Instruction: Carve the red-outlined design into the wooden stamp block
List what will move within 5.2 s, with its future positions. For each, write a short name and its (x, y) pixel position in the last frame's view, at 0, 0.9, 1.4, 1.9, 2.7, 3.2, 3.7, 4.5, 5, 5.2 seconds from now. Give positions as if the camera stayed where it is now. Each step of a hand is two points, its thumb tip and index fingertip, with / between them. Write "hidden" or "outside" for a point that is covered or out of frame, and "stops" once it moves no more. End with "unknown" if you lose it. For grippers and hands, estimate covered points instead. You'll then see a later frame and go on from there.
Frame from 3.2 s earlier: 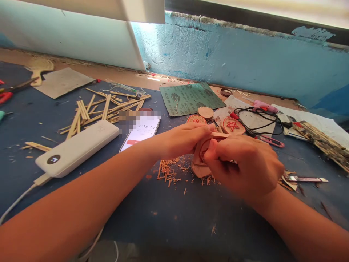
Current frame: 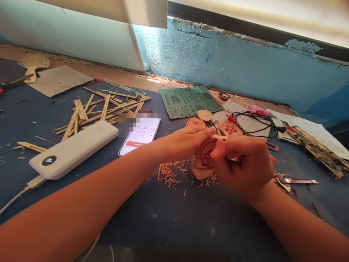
left hand: (221, 129)/(210, 148) (222, 128)/(215, 149) (221, 129)/(217, 151) (222, 130)/(209, 153) (220, 129)/(210, 150) (220, 129)/(208, 151) (219, 132)/(209, 155) (217, 136)/(210, 153) (220, 130)/(212, 150) (221, 129)/(211, 151)
right hand: (217, 145)/(235, 170) (218, 147)/(239, 173) (207, 149)/(216, 165) (214, 143)/(226, 164) (214, 145)/(230, 168) (219, 141)/(235, 165) (211, 144)/(215, 153) (208, 142)/(212, 148) (224, 141)/(240, 165) (216, 144)/(226, 162)

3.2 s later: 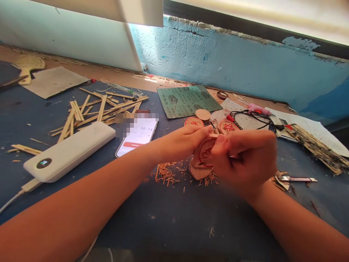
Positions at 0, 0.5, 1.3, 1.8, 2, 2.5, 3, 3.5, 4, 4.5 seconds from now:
square wooden stamp block with red design: (205, 151) (199, 153) (198, 157) (206, 153) (203, 153) (207, 150) (204, 145) (204, 143) (205, 146) (204, 145)
wooden-handled carving chisel: hidden hidden hidden hidden hidden (238, 145) (220, 135) (216, 126) (213, 129) (210, 130)
left hand: (217, 129)/(205, 151) (216, 132)/(206, 155) (214, 135)/(207, 153) (217, 129)/(209, 150) (218, 129)/(208, 151) (215, 127)/(211, 147) (212, 136)/(212, 132) (207, 128)/(205, 126) (212, 131)/(210, 131) (213, 133)/(213, 129)
right hand: (215, 141)/(232, 165) (208, 144)/(212, 153) (205, 142)/(209, 148) (220, 140)/(237, 165) (213, 144)/(223, 162) (221, 138)/(225, 143) (228, 119)/(234, 120) (223, 131)/(222, 125) (214, 136)/(210, 132) (211, 137)/(205, 131)

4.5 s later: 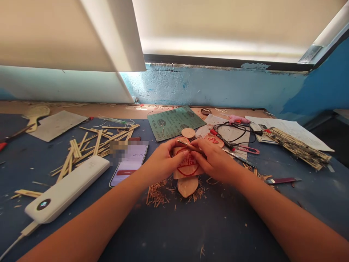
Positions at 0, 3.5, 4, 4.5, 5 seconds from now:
square wooden stamp block with red design: (188, 163) (189, 168) (188, 169) (188, 169) (192, 155)
wooden-handled carving chisel: (192, 148) (189, 153) (189, 154) (192, 152) (204, 138)
right hand: (193, 154)/(188, 150) (191, 157)/(187, 157) (191, 157)/(188, 158) (188, 157)/(188, 154) (200, 142)/(198, 137)

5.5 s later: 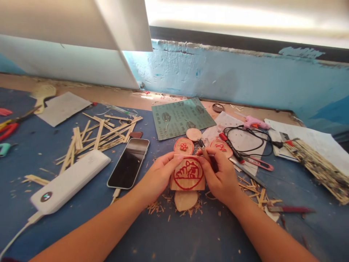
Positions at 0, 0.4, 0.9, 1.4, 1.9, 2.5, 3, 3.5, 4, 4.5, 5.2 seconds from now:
square wooden stamp block with red design: (188, 173) (188, 177) (188, 179) (186, 179) (187, 180) (190, 180) (188, 181) (189, 181) (189, 182) (189, 181) (183, 176)
wooden-handled carving chisel: (206, 155) (204, 155) (201, 157) (198, 156) (212, 145) (223, 166) (209, 169) (210, 168) (207, 164) (207, 161) (215, 162)
left hand: (188, 154)/(190, 158) (192, 161)/(194, 163) (190, 158)/(192, 162) (191, 162)/(190, 161) (191, 162)/(189, 163) (189, 165)/(189, 169) (187, 194)/(194, 160) (184, 195)/(192, 162) (184, 195)/(193, 163) (185, 192)/(193, 165) (178, 187)/(189, 158)
right hand: (201, 159)/(199, 155) (201, 159)/(197, 158) (198, 163)/(196, 163) (197, 161)/(194, 156) (213, 152)/(208, 146) (210, 166)/(199, 179) (195, 176)/(203, 146) (197, 178)/(207, 142) (197, 176)/(206, 142) (199, 168)/(207, 136) (209, 164)/(220, 136)

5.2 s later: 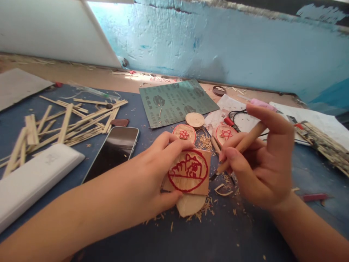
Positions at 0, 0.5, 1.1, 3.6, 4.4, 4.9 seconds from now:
square wooden stamp block with red design: (188, 172) (189, 176) (191, 177) hidden (176, 186) (180, 180)
wooden-handled carving chisel: (239, 149) (253, 165) (237, 151) (237, 174) (218, 159) (219, 194)
left hand: (182, 186)/(194, 147) (179, 190)/(202, 152) (178, 188)/(202, 151) unknown
right hand: (227, 152)/(250, 108) (222, 159)/(255, 121) (221, 149)/(236, 137) (250, 149)/(258, 144) (212, 144)/(224, 138) (226, 198)/(218, 190)

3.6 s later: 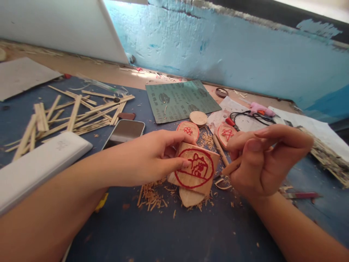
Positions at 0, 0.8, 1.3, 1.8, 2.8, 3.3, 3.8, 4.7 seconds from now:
wooden-handled carving chisel: (239, 162) (221, 152) (220, 183) (227, 184) (221, 185) (218, 186) (217, 185) (223, 186)
right hand: (251, 141)/(259, 135) (216, 139)/(227, 134) (227, 187)/(219, 180) (234, 195)/(218, 184) (227, 190)/(212, 188) (223, 190)/(209, 186) (223, 193)/(206, 189) (229, 195)/(211, 187)

